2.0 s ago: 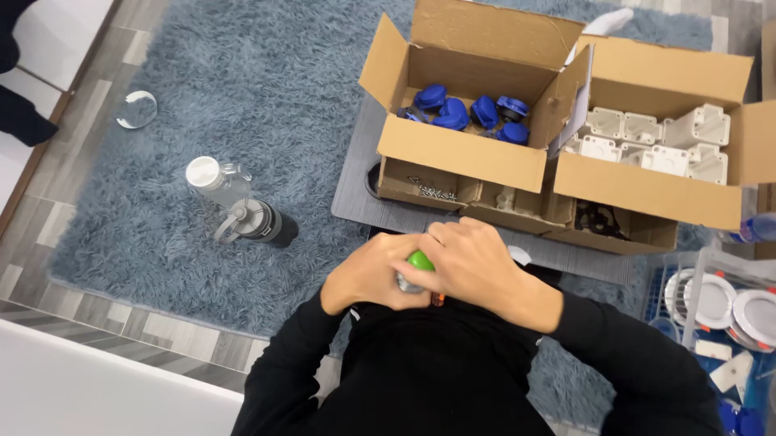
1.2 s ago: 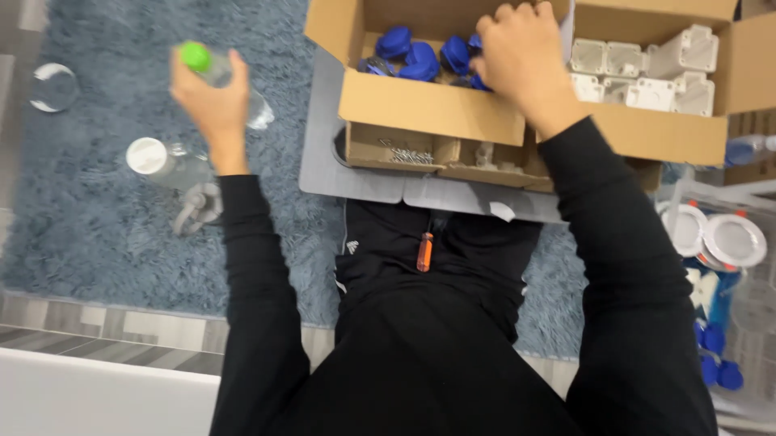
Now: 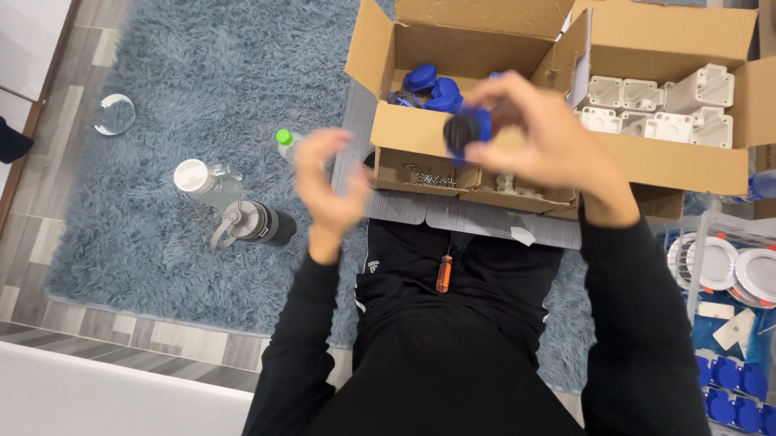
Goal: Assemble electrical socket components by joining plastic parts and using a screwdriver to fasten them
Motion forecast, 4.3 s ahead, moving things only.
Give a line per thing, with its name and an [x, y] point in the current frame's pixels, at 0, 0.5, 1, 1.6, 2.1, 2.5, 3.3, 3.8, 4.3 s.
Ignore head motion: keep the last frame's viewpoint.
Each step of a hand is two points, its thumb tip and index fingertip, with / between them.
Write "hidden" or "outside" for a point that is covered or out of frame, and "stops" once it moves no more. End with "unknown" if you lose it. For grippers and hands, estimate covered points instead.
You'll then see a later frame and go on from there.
blue socket with black terminal back: [467, 131] [506, 231] [483, 229] [478, 224] [475, 224] [473, 224] [475, 220] [475, 212] [475, 212]
black rubber gasket: hidden hidden hidden hidden hidden [603, 195] [517, 235] [490, 236] [488, 231]
left hand: [358, 162]/[344, 146] [495, 260]/[495, 216] [483, 252]/[483, 218] [481, 245]/[479, 213] [479, 246]/[476, 211] [478, 246]/[475, 211] [480, 239]/[471, 208] [480, 241]/[481, 227] [474, 236]/[476, 222]
right hand: [471, 154]/[470, 102] [521, 239]/[519, 205] [616, 196]/[627, 220] [586, 182]/[581, 167] [589, 198]/[590, 192] [598, 192]/[605, 191] [532, 241]/[534, 237] [505, 244]/[505, 237] [505, 238]/[508, 231]

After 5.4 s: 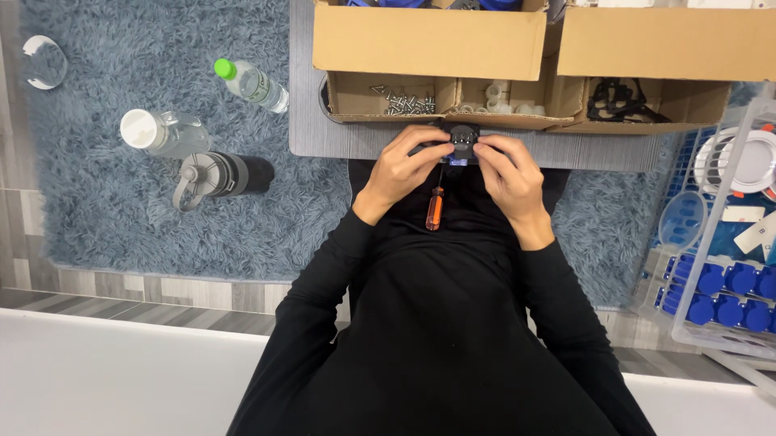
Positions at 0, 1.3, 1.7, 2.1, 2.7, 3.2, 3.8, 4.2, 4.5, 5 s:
blue socket with black terminal back: [461, 143] [462, 150] [457, 149] [457, 144] [461, 157] [468, 176] [494, 171] [509, 161] [480, 155] [414, 150]
black rubber gasket: [461, 139] [462, 150] [457, 149] [457, 144] [461, 154] [468, 173] [493, 167] [508, 157] [479, 151] [415, 150]
left hand: [442, 146]/[453, 148] [444, 162]/[451, 160] [449, 169]/[440, 158] [459, 170]/[439, 128] [457, 180]/[446, 137] [468, 196]/[465, 159] [481, 168]/[483, 159] [492, 185]/[497, 128] [486, 189]/[475, 123] [421, 186]/[422, 118]
right hand: [480, 146]/[475, 146] [477, 158]/[472, 159] [484, 161]/[473, 159] [479, 151]/[472, 154] [490, 147]/[483, 132] [488, 156]/[484, 155] [513, 161]/[509, 163] [532, 144]/[530, 140] [527, 122]/[519, 112] outside

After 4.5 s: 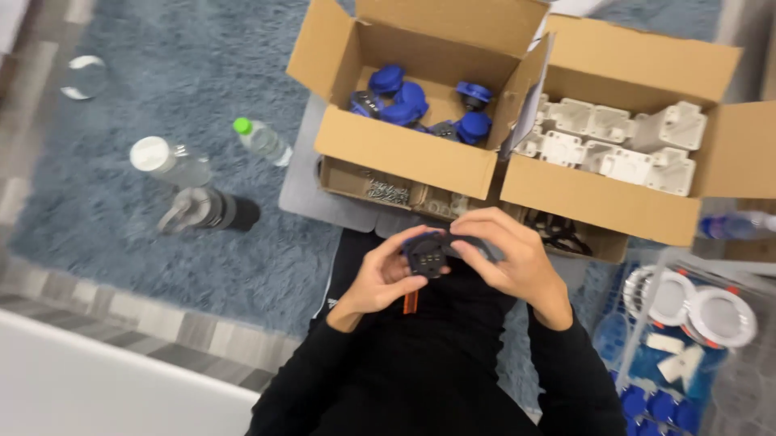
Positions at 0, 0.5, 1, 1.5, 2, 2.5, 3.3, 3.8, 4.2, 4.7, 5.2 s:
blue socket with black terminal back: [426, 254] [374, 240] [393, 254] [382, 264] [370, 254] [383, 258] [413, 296] [411, 295] [397, 284] [393, 262] [391, 249]
black rubber gasket: [426, 251] [374, 239] [390, 254] [381, 264] [374, 255] [384, 258] hidden hidden hidden hidden hidden
white plastic socket housing: [626, 166] [626, 166] [638, 166] [618, 162] [608, 202] [491, 279] [431, 298] [429, 299] [403, 269] [403, 254] [404, 246]
left hand: [426, 283]/[425, 228] [374, 269]/[384, 216] [392, 286]/[392, 235] [386, 295]/[380, 243] [371, 276]/[375, 229] [396, 288]/[393, 233] [409, 329]/[414, 293] [410, 334]/[414, 292] [409, 294]/[413, 243] [406, 269]/[405, 235] [402, 248]/[407, 226]
right hand: [456, 241]/[451, 233] [628, 160]/[642, 153] [597, 166]/[652, 170] [598, 161]/[630, 148] [618, 223]/[648, 184] [475, 301]/[521, 255] [414, 307]/[434, 266] [410, 305]/[428, 270] [394, 307]/[402, 270] [423, 218]/[438, 209] [418, 197]/[433, 200]

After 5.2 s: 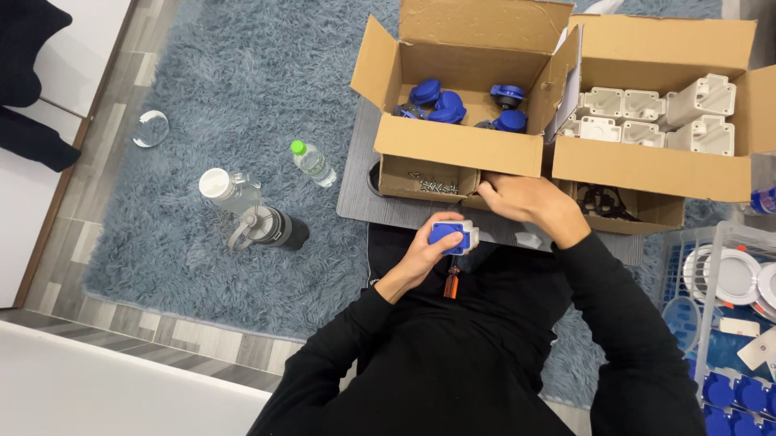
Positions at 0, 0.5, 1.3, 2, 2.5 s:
small white threaded plastic cap: hidden hidden [510, 182] [488, 243] [481, 247]
right hand: [475, 181]/[484, 189] [476, 173]/[496, 183] [505, 193]/[507, 175] [481, 255]/[485, 239] [482, 255]/[481, 244]

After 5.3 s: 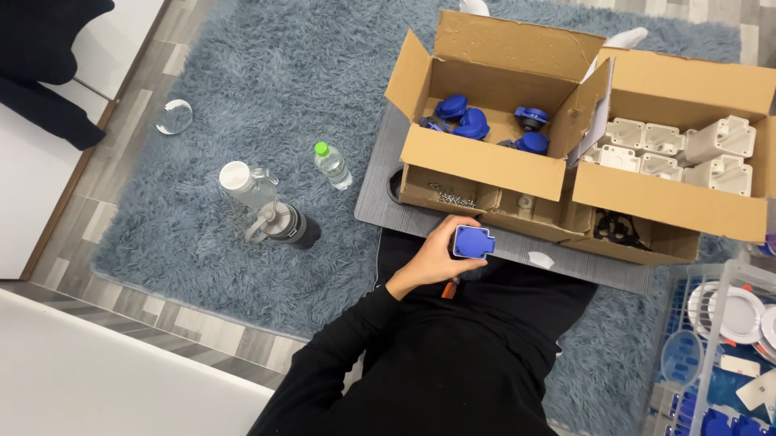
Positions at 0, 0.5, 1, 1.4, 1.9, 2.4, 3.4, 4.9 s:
orange-handled screwdriver: [450, 288] [450, 288] [450, 288] [450, 296] [486, 289] [551, 277] [509, 215] [573, 218]
left hand: [485, 268]/[478, 225] [494, 269]/[486, 228] [489, 262]/[476, 219] [463, 278]/[458, 249] [462, 300]/[463, 285] [435, 275]/[431, 256] [474, 300]/[471, 293] [457, 187]/[464, 177]

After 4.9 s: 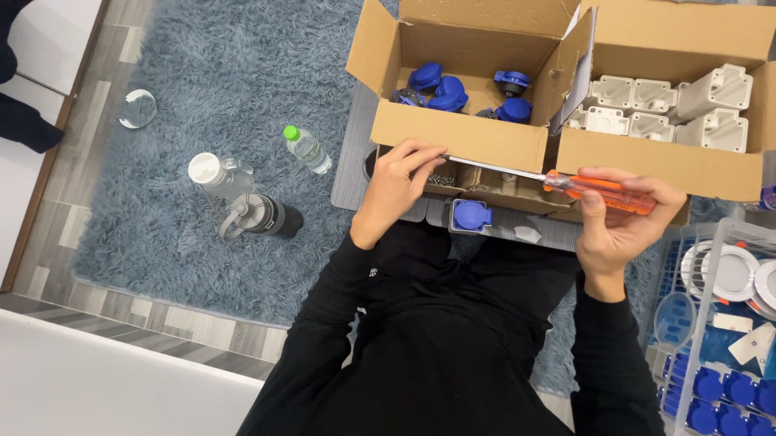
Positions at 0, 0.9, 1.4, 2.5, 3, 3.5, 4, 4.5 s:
orange-handled screwdriver: [564, 185] [588, 196] [626, 199] [751, 241] [589, 163] [548, 160] [534, 163] [529, 172]
small metal screw: [444, 156] [446, 162] [473, 182] [556, 236] [499, 183] hidden hidden hidden
left hand: [439, 161]/[446, 148] [438, 165]/[439, 158] [469, 184]/[470, 176] [553, 247]/[552, 218] [492, 234]/[475, 209] [485, 223]/[472, 209] stops
right hand: [592, 188]/[632, 187] [626, 204]/[668, 201] [657, 199]/[713, 188] outside [591, 166]/[649, 125] [541, 167]/[567, 117] [506, 165]/[534, 121] [533, 185]/[518, 115]

